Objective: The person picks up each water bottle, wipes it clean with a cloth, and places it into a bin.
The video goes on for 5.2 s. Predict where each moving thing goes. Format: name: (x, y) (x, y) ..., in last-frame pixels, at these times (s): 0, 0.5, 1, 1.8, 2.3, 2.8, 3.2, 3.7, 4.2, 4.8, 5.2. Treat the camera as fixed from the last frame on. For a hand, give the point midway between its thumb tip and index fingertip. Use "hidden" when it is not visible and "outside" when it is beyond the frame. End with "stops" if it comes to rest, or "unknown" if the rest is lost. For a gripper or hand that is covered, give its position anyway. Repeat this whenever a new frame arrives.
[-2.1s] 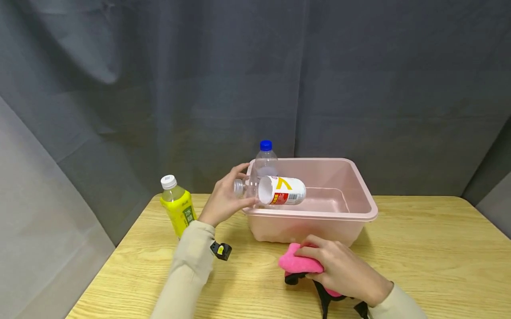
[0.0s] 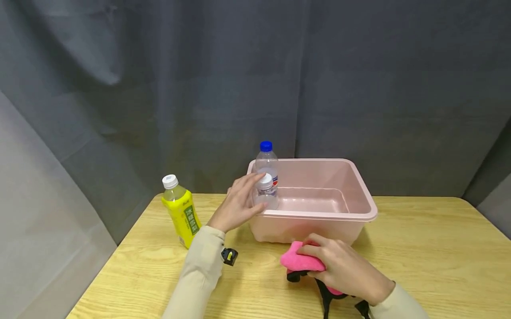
yellow-labelled bottle: (181, 213) (181, 213) (181, 213) (181, 213) (181, 213) (183, 213) (187, 213) (199, 220) (214, 232) (236, 241) (239, 244)
left hand: (273, 188) (264, 198) (257, 210) (209, 190) (179, 186) (181, 191) (187, 192) (204, 198) (225, 211) (246, 213) (252, 217)

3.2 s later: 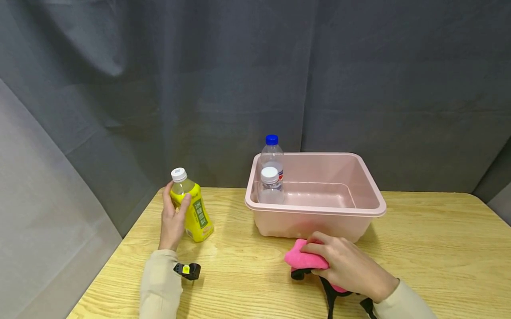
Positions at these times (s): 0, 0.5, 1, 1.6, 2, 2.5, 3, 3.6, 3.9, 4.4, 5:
yellow-labelled bottle: (192, 207) (205, 215) (219, 227) (242, 236) (245, 240) stops
pink cloth with black trim: (309, 259) (308, 259) (308, 259) (307, 259) (306, 258) (297, 238) (281, 224) (272, 227) (273, 233) (269, 271) (270, 262)
left hand: (191, 187) (209, 192) (230, 205) (252, 208) (257, 212) (256, 209) stops
right hand: (309, 260) (309, 260) (308, 260) (308, 261) (307, 259) (302, 236) (288, 223) (282, 229) (285, 233) (282, 268) (281, 254)

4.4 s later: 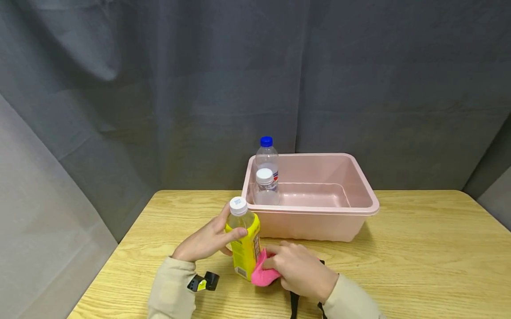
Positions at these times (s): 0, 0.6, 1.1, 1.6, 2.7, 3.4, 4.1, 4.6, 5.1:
pink cloth with black trim: (266, 272) (267, 263) (273, 233) (272, 224) (267, 245) (268, 273) (271, 263) (276, 231) (265, 228)
right hand: (278, 268) (277, 254) (280, 226) (281, 220) (280, 247) (283, 270) (280, 258) (279, 226) (276, 231)

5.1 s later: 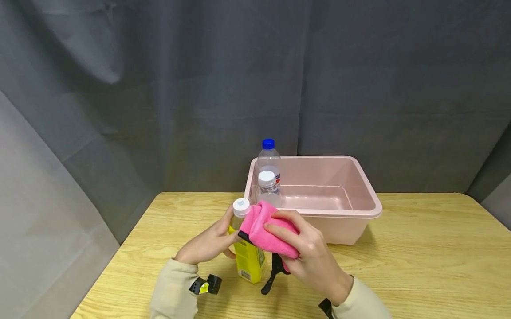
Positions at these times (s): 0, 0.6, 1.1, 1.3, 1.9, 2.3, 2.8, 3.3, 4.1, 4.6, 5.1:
pink cloth with black trim: (267, 230) (267, 253) (268, 279) (268, 278) (273, 238) (270, 228) (265, 233) (265, 262) (270, 259) (276, 225) (268, 229)
right hand: (278, 234) (278, 256) (281, 279) (282, 277) (281, 233) (286, 229) (278, 236) (281, 262) (278, 252) (288, 226) (281, 233)

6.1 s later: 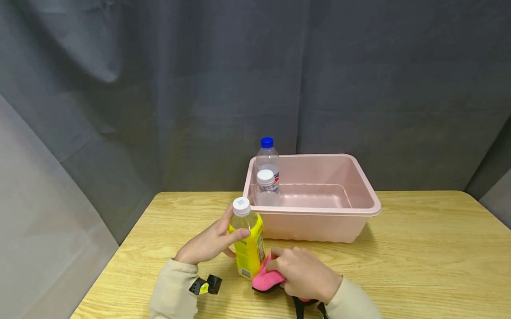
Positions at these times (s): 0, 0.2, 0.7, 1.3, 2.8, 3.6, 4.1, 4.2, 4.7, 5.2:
pink cloth with black trim: (268, 276) (268, 259) (280, 232) (288, 222) (271, 261) (272, 258) (274, 226) (269, 229) (271, 234) (269, 277)
right hand: (284, 274) (279, 254) (287, 227) (294, 220) (285, 262) (281, 254) (285, 226) (284, 229) (282, 236) (287, 272)

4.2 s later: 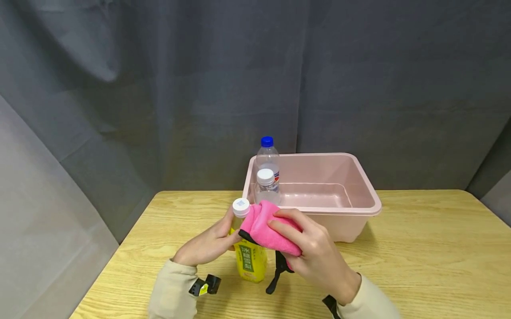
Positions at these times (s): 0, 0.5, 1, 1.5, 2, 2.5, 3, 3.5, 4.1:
pink cloth with black trim: (268, 229) (271, 233) (269, 276) (272, 258) (277, 222) (269, 227) (270, 257) (272, 272) (281, 225)
right hand: (283, 229) (282, 235) (287, 272) (283, 254) (286, 222) (282, 230) (284, 256) (286, 265) (290, 224)

